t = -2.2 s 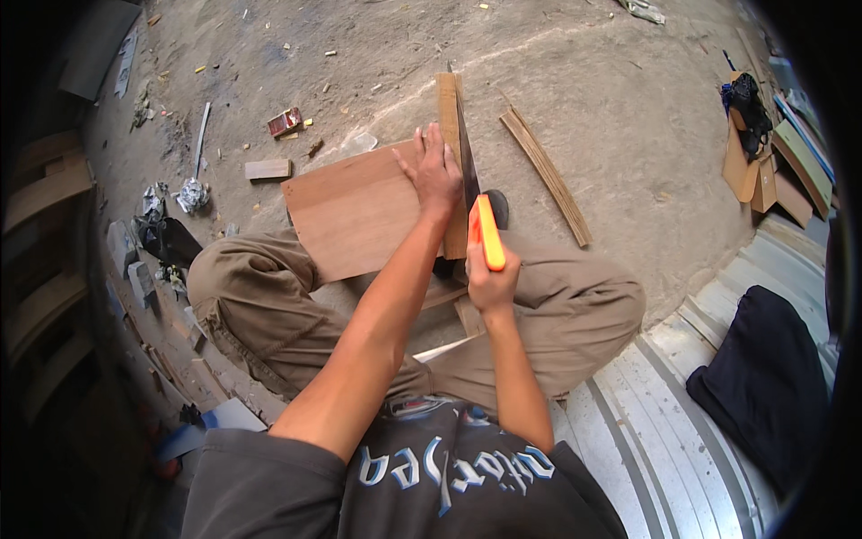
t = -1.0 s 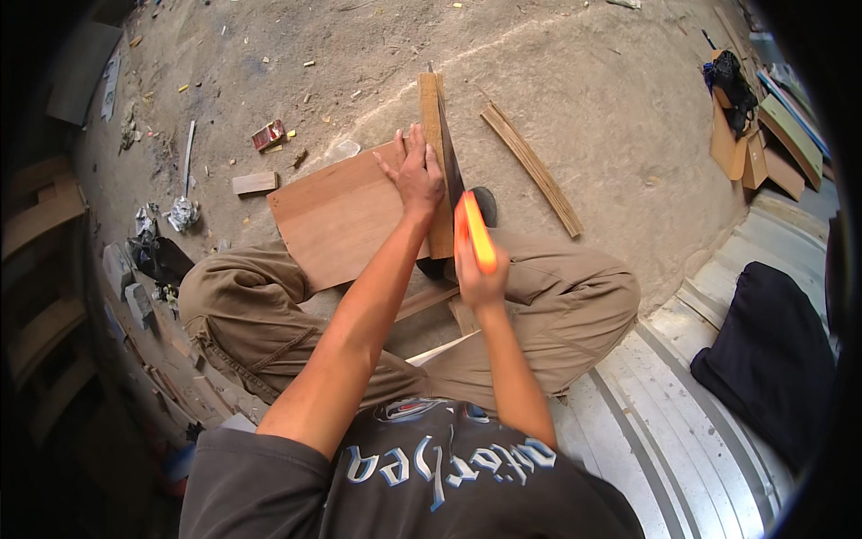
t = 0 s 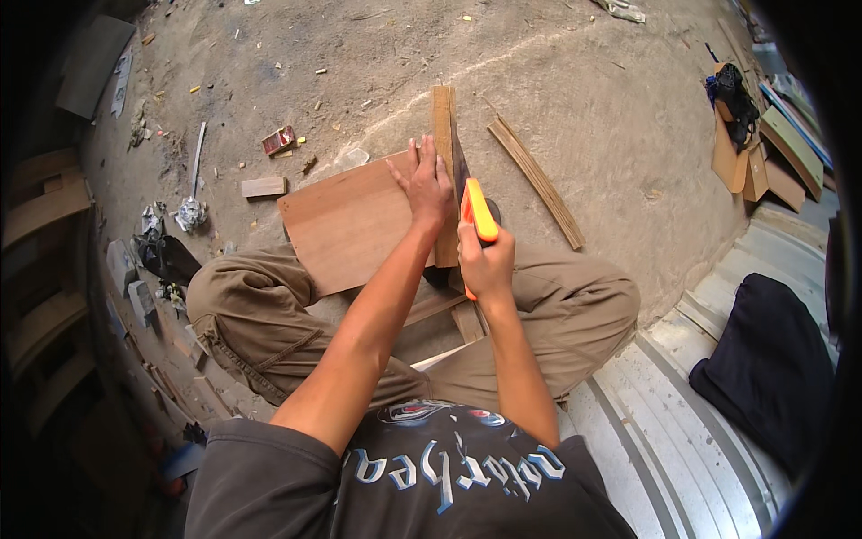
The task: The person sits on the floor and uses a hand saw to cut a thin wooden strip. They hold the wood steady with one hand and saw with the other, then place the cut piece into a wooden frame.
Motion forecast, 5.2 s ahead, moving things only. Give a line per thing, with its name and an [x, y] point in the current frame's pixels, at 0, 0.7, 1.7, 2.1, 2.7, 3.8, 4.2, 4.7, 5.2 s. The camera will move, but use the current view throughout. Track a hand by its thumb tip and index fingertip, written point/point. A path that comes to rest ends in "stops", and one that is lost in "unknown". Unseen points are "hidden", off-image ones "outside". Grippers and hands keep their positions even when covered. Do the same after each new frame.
hand saw with orange and yellow handle: [469, 182] [476, 264] [472, 221] [472, 231] [470, 185] [473, 261] [484, 278] [483, 265] [478, 264]
right hand: [463, 235]/[462, 249] [477, 323]/[479, 292] [478, 259]/[474, 274] [473, 279]/[472, 292] [469, 243]/[468, 260] [475, 304]/[475, 319] [490, 323]/[483, 310] [489, 300]/[483, 284] [487, 310]/[482, 317]

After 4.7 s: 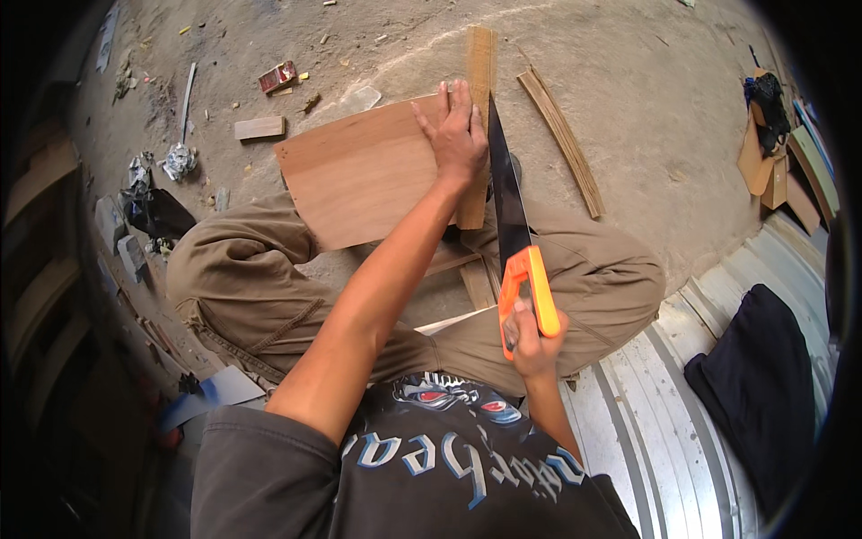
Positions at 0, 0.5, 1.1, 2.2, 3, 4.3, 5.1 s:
hand saw with orange and yellow handle: [513, 236] [509, 235] [507, 123] [632, 140] [615, 128] [533, 162] [508, 234]
straight wooden strip: [478, 128] [480, 128] [480, 127] [464, 185] [481, 235] [463, 133] [473, 130]
left hand: [477, 112]/[466, 85] [475, 109]/[464, 83] [476, 108]/[461, 82] [461, 167]/[467, 177] [468, 220]/[480, 215] [458, 103]/[445, 92] [465, 98]/[444, 69]
right hand: [516, 276]/[510, 256] [513, 288]/[506, 295] [500, 168]/[495, 181] [564, 131]/[573, 154] [553, 145]/[566, 189] [509, 183]/[513, 187] [496, 303]/[501, 292]

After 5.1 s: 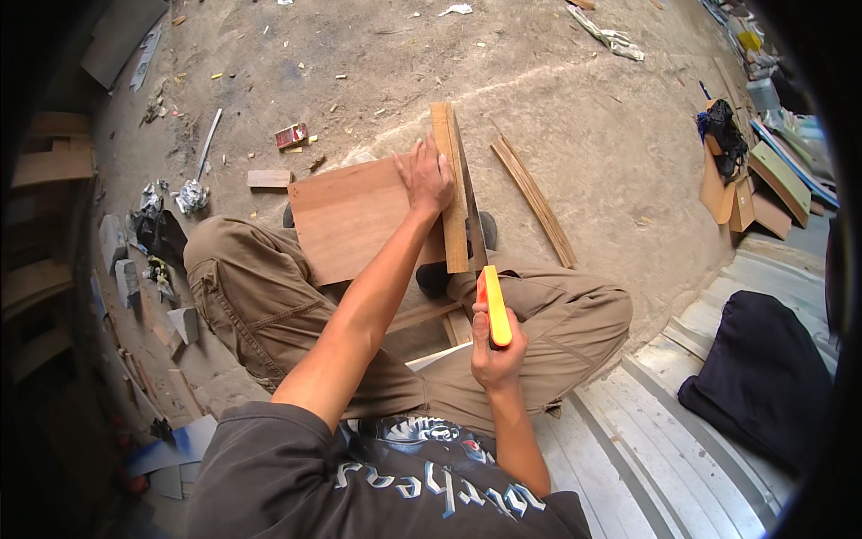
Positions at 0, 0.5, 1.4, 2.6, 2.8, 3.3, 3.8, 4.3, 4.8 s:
hand saw with orange and yellow handle: [481, 253] [476, 215] [479, 212] [465, 269] [474, 252] [465, 219] [465, 215] [477, 257] [482, 292]
left hand: [444, 159]/[428, 135] [448, 157]/[431, 135] [451, 163]/[437, 140] [431, 106]/[423, 128] [432, 102]/[425, 123] [432, 102]/[432, 124] [434, 101]/[434, 127] [431, 98]/[433, 124] [434, 98]/[435, 119]
right hand: [475, 315]/[479, 309] [472, 266]/[477, 275] [480, 258]/[478, 270] [462, 334]/[465, 342] [469, 314]/[472, 318] [462, 268]/[464, 270] [462, 267]/[465, 267] [474, 311]/[475, 312] [477, 336]/[482, 321]

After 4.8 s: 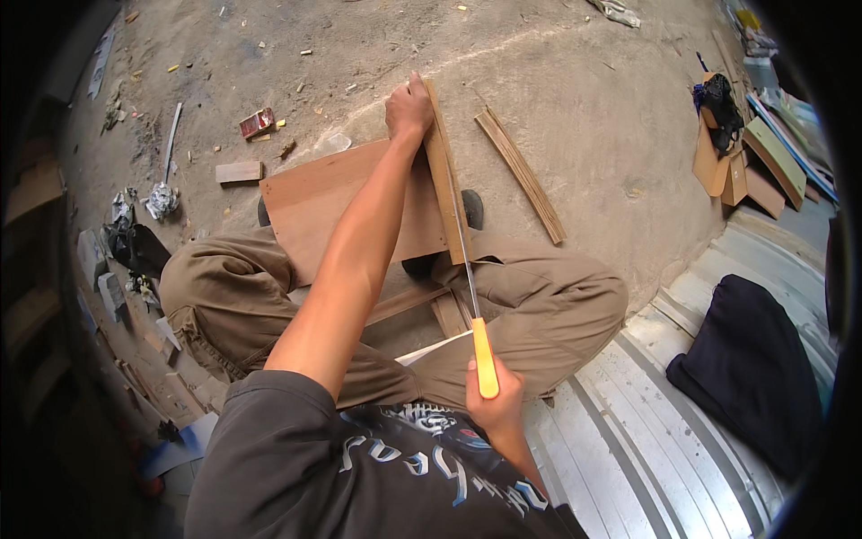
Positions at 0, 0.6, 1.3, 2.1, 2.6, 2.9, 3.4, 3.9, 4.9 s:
hand saw with orange and yellow handle: [473, 294] [460, 241] [475, 296] [459, 229] [473, 279] [455, 176] [458, 213] [449, 204] [460, 179]
straight wooden strip: [444, 171] [443, 169] [444, 171] [441, 167] [445, 171] [445, 164] [442, 166] [445, 168] [443, 199]
left hand: [413, 71]/[414, 92] [413, 69]/[414, 92] [414, 68]/[416, 91] [414, 71]/[417, 94] [415, 70]/[418, 91] [420, 72]/[423, 95] [417, 73]/[420, 94] [425, 75]/[431, 96] [513, 90]/[459, 132]
right hand: [468, 340]/[474, 324] [459, 312]/[466, 279] [470, 339]/[479, 306] [458, 284]/[461, 279] [465, 328]/[470, 310] [457, 238]/[460, 241] [458, 273]/[459, 279] [444, 262]/[449, 246] [441, 238]/[443, 243]

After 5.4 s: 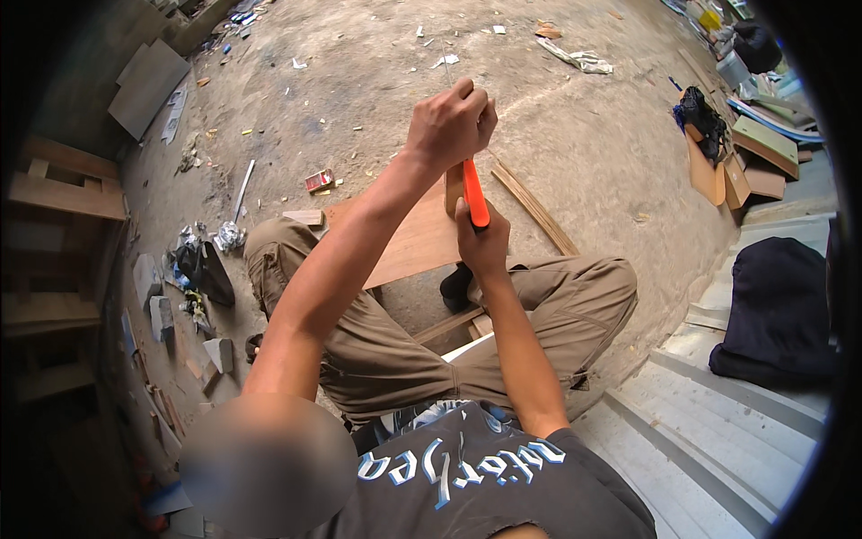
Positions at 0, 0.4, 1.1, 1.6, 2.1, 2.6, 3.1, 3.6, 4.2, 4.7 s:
hand saw with orange and yellow handle: [469, 166] [460, 215] [471, 255] [478, 234] [475, 252] [470, 231] [481, 264] [486, 241] [455, 220] [454, 203]
straight wooden strip: [457, 162] [451, 206] [434, 142] [449, 156] [449, 173] [453, 153] [457, 152] [469, 176] [441, 149] [438, 152]
left hand: [490, 102]/[469, 112] [477, 148]/[450, 163] [445, 58]/[423, 80] [495, 93]/[479, 109] [434, 87]/[442, 111] [430, 65]/[430, 99] [443, 67]/[444, 92] [457, 99]/[455, 123] [433, 84]/[435, 115] [416, 88]/[426, 110]
right hand: [460, 207]/[463, 215] [459, 260]/[464, 273] [471, 300]/[474, 304] [477, 282]/[480, 292] [475, 307]/[479, 308] [465, 280]/[469, 286] [480, 321]/[483, 322] [481, 300]/[484, 304] [451, 265]/[454, 270] [448, 253]/[452, 265]

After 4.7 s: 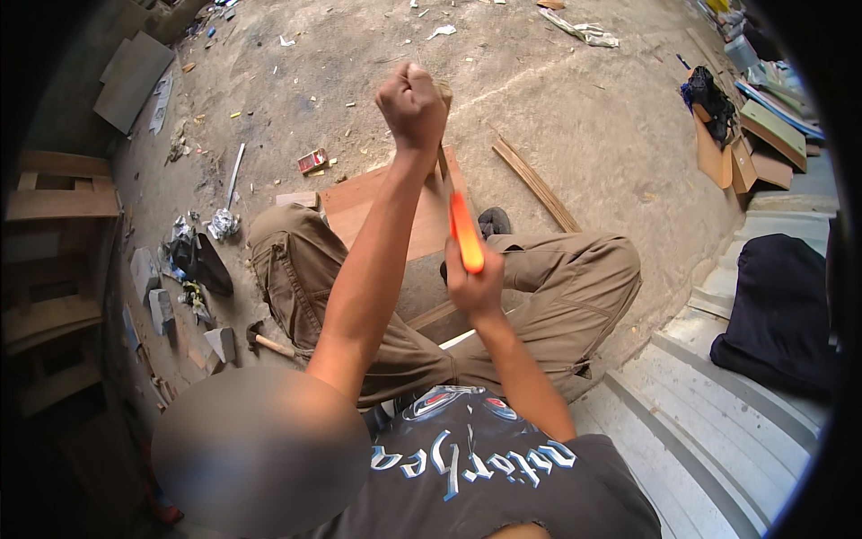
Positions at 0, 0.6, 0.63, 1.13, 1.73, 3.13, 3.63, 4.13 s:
hand saw with orange and yellow handle: [455, 193] [440, 223] [441, 238] [457, 235] [447, 245] [450, 161] [459, 168] [466, 200]
straight wooden strip: [438, 137] [412, 128] [411, 128] [418, 129] [404, 129] [440, 149] [441, 156] [454, 169]
left hand: [413, 68]/[424, 91] [377, 60]/[395, 75] [376, 60]/[393, 76] [394, 63]/[411, 80] [356, 55]/[377, 71] [413, 71]/[428, 92] [469, 80]/[445, 101] [443, 71]/[439, 103]
right hand: [450, 247]/[453, 258] [440, 269]/[446, 283] [441, 280]/[447, 293] [462, 279]/[465, 288] [450, 297]/[455, 309] [447, 214]/[452, 225] [453, 214]/[454, 215] [463, 250]/[469, 259]

